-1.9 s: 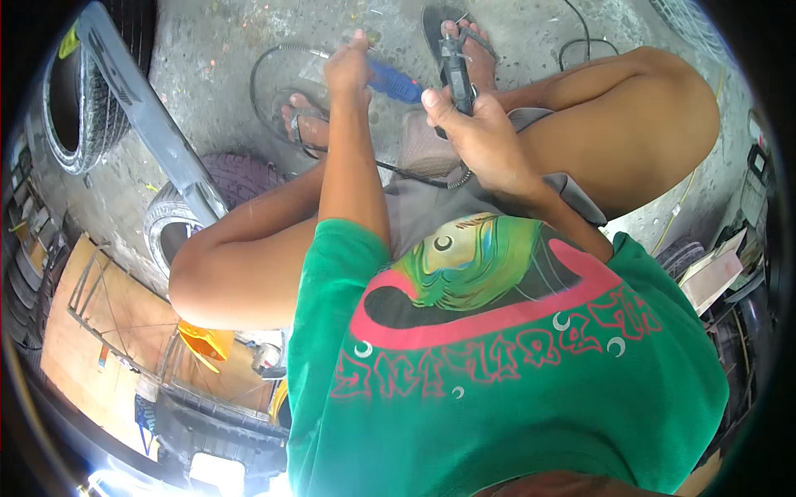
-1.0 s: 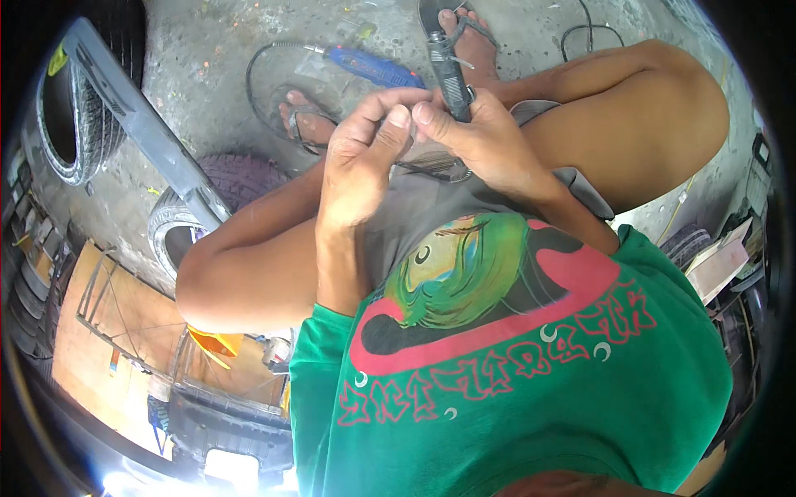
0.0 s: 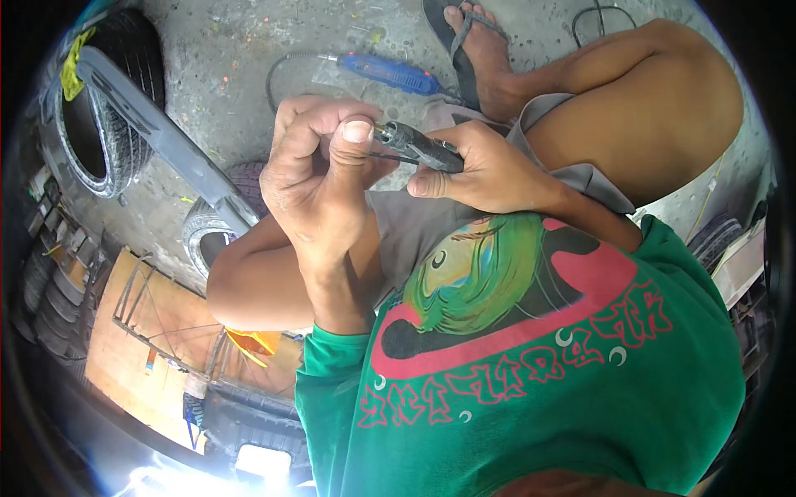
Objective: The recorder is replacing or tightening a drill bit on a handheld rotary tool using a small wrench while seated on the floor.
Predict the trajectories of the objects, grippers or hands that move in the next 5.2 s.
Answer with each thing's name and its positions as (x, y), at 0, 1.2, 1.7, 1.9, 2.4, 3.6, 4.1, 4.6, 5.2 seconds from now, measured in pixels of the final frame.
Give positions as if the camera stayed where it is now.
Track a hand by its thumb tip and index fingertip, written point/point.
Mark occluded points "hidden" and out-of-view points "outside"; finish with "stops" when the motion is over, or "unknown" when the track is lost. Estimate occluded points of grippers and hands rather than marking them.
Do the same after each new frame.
black rotary tool handpiece: (420, 147) (465, 121) (501, 112) (503, 101) (460, 126) (462, 130) (449, 128) (452, 126) (439, 128)
thin metal drill bit: hidden hidden hidden outside (415, 53) (402, 87) (391, 82) (395, 82) (330, 63)
small brass collet: (377, 127) (436, 91) (485, 79) (485, 68) (424, 99) (425, 104) (409, 102) (413, 100) (393, 99)
small dark collet nut: hidden hidden hidden hidden hidden (327, 66) (370, 70) (379, 79) (364, 76)
left hand: (366, 119)/(370, 112) (469, 2)/(449, 3) outside outside (377, 29)/(387, 32) (245, 70)/(339, 11) (381, 74)/(358, 31) (375, 91)/(371, 62) (302, 60)/(307, 46)
right hand: (409, 193)/(411, 173) (439, 145)/(451, 147) (465, 132)/(469, 141) (472, 115)/(487, 134) (434, 152)/(448, 151) (434, 153)/(443, 147) (427, 155)/(436, 147) (428, 152)/(430, 139) (423, 156)/(430, 144)

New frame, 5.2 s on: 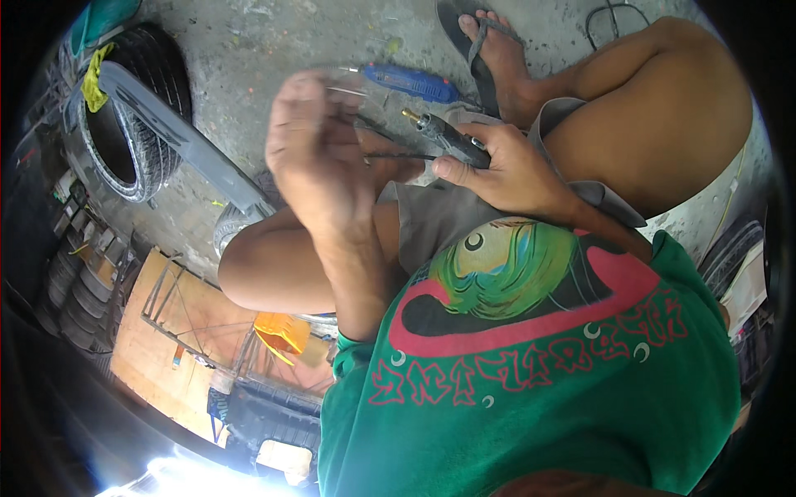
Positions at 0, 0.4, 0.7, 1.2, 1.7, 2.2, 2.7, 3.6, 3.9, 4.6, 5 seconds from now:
black rotary tool handpiece: (454, 140) (447, 142) (447, 143) (446, 143) (444, 153) (446, 161) (447, 148) (445, 137) (450, 141) stops
small silver wrench: hidden hidden hidden (469, 143) (471, 144) (470, 154) (486, 151) (487, 164) (477, 171) (489, 175) (484, 177)
thin metal drill bit: (345, 89) (378, 90) (393, 101) (397, 109) (415, 129) (420, 139) (413, 123) (404, 106) (420, 117) (363, 110) (377, 114)
small dark collet nut: (377, 99) (368, 97) hidden hidden hidden hidden hidden hidden hidden (410, 117) (404, 121)
left hand: (318, 88)/(322, 74) (340, 103)/(357, 78) (361, 113)/(374, 86) (383, 117)/(391, 93) (388, 132)/(400, 106) (396, 138)/(406, 122) (394, 129)/(400, 113) (400, 114)/(416, 100) (402, 96)/(414, 90) (320, 104)/(337, 77) (342, 102)/(365, 83)
right hand: (439, 169)/(446, 156) (434, 172)/(447, 157) (429, 170)/(448, 159) (432, 171)/(447, 158) (436, 189)/(443, 163) (444, 214)/(449, 183) (446, 185)/(448, 120) (446, 167)/(444, 124) (443, 166)/(440, 116) (447, 178)/(442, 117) (441, 179)/(436, 121)

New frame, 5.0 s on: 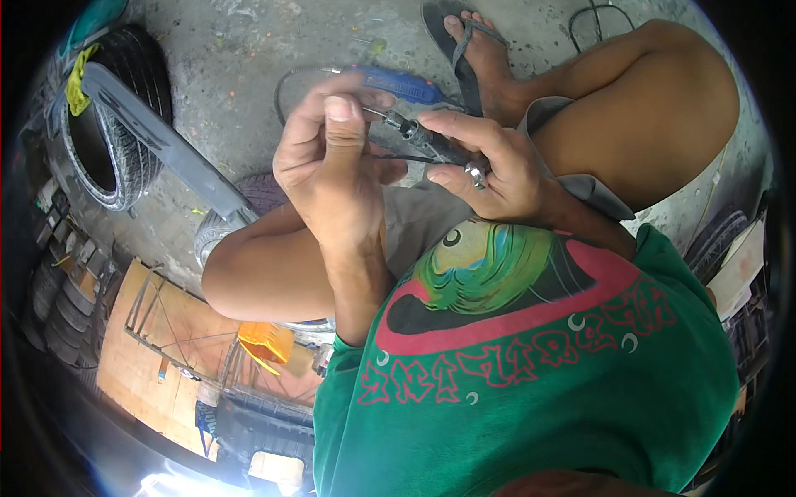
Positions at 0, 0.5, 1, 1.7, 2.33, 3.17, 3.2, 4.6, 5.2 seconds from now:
black rotary tool handpiece: (438, 144) (438, 147) (439, 143) (444, 144) (449, 145) (448, 112) (449, 111) (432, 156) (432, 167)
small silver wrench: (475, 174) (474, 175) (482, 175) (487, 175) (492, 175) (490, 158) (491, 155) (451, 89) (458, 111)
thin metal drill bit: (368, 111) (376, 114) (374, 105) (379, 102) (384, 100) (417, 63) (419, 61) (435, 104) (436, 117)
small dark collet nut: (393, 119) (392, 123) (395, 117) (403, 117) (407, 116) (429, 81) (431, 79) (435, 131) (435, 145)
thin metal locking pin: hidden hidden hidden hidden hidden (459, 122) (460, 122) (453, 186) (447, 201)
left hand: (333, 97)/(355, 79) (356, 98)/(376, 93) (377, 115)/(395, 82) (389, 118)/(359, 48) (394, 129)/(347, 50) (483, 143)/(434, 91) (479, 138)/(436, 94) (426, 184)/(460, 139) (418, 196)/(462, 158)

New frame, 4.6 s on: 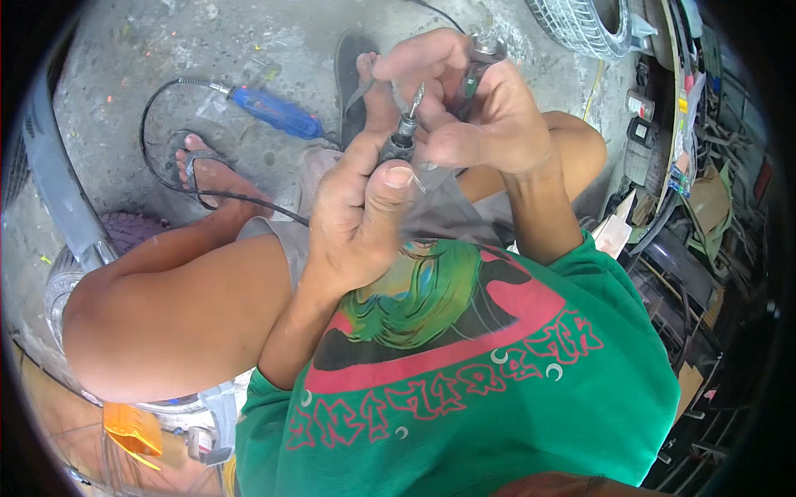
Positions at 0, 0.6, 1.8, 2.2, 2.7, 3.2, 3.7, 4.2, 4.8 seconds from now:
black rotary tool handpiece: (398, 152) (400, 161) (453, 259) (388, 136) (443, 188) (345, 122) (430, 167) (353, 118) (416, 176)
small silver wrench: (473, 81) (470, 100) (479, 237) (459, 146) (410, 131) (422, 101) (387, 108) (434, 106) (383, 100)
thin metal drill bit: (417, 99) (419, 111) hidden (397, 98) (480, 160) (354, 73) (460, 141) (356, 78) (442, 128)
small dark collet nut: (408, 125) (409, 138) (470, 243) (392, 116) (461, 172) (353, 99) (445, 155) (354, 102) (432, 144)
thin metal locking pin: (418, 183) (414, 197) (421, 273) (441, 235) (457, 204) (375, 132) (436, 194) (364, 135) (433, 180)
left hand: (408, 172)/(415, 142) (405, 182)/(416, 160) (428, 252)/(488, 285) (393, 142)/(407, 124) (457, 197)/(446, 166) (356, 123)/(349, 96) (433, 174)/(440, 161) (344, 119)/(363, 109) (459, 205)/(438, 149)
right hand: (420, 139)/(380, 78) (433, 164)/(385, 59) (499, 231)/(461, 231) (486, 190)/(462, 154) (347, 142)/(344, 120) (471, 107)/(450, 97) (318, 113)/(337, 95) (477, 100)/(452, 107) (330, 102)/(335, 85)

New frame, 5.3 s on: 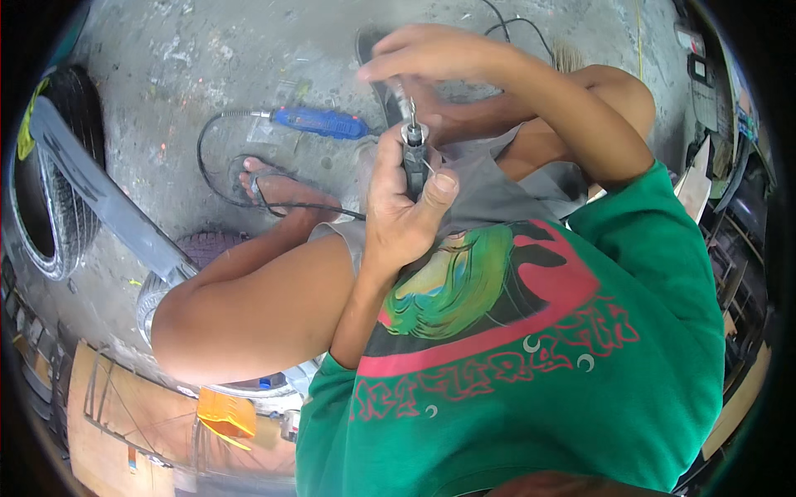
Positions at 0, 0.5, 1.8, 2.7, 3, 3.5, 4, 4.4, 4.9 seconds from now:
black rotary tool handpiece: (414, 164) (399, 140) (415, 162) (401, 156) (399, 145) (410, 156) (411, 162) (417, 163) (419, 157)
small silver wrench: (399, 94) (436, 123) (382, 103) (406, 92) (444, 92) (399, 68) (423, 55) (433, 57) (435, 55)
thin metal drill bit: (413, 109) (387, 91) (414, 111) (394, 104) (392, 97) (409, 104) (412, 100) (422, 102) (421, 105)
small dark collet nut: (414, 132) (393, 111) (415, 134) (398, 128) (395, 121) (410, 128) (414, 128) stops
thin metal locking pin: (429, 166) (409, 135) (427, 164) (414, 160) (409, 143) (425, 159) (421, 159) (426, 161) (426, 163)
left hand: (459, 177)/(431, 129) (426, 138)/(400, 119) (453, 169)/(429, 143) (441, 165)/(416, 133) (430, 142)/(407, 121) (447, 162)/(424, 129) (433, 165)/(430, 134) (440, 172)/(440, 139) (446, 172)/(441, 138)
right hand: (362, 84)/(383, 77) (449, 122)/(455, 119) (337, 106)/(358, 92) (383, 61)/(402, 68) (449, 84)/(424, 79) (365, 66)/(382, 95) (406, 135)/(365, 92) (409, 140)/(373, 89) (437, 52)/(401, 56)

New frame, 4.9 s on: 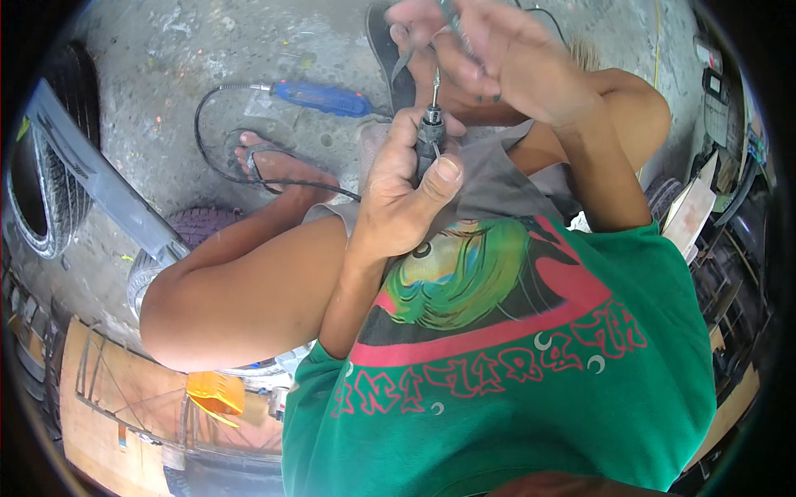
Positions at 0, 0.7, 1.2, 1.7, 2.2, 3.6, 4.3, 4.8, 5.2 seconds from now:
black rotary tool handpiece: (429, 143) (371, 151) (375, 163) (407, 148) hidden (505, 171) (439, 153) (382, 141) (362, 145)
small silver wrench: (460, 35) (523, 86) (467, 109) (499, 127) (386, 185) (481, 137) (447, 94) outside outside
thin metal drill bit: (437, 87) (343, 68) (345, 76) (397, 82) hidden hidden hidden (356, 79) (325, 89)
small dark collet nut: (433, 113) (353, 95) (358, 111) (401, 108) hidden hidden hidden hidden hidden
thin metal locking pin: (437, 150) (342, 134) hidden hidden hidden hidden (392, 97) outside hidden
left hand: (459, 163)/(454, 124) (298, 132)/(385, 91) (295, 154)/(405, 132) (383, 166)/(441, 121) (459, 146)/(451, 133) (510, 194)/(502, 165) (377, 95)/(394, 107) (355, 96)/(365, 81) (342, 106)/(326, 116)
right hand: (462, 32)/(421, 31) (608, 6)/(492, 13) (547, 174)/(494, 140) (503, 211)/(462, 128) (398, 156)/(350, 150) (324, 59)/(334, 127) (413, 105)/(430, 94) outside outside

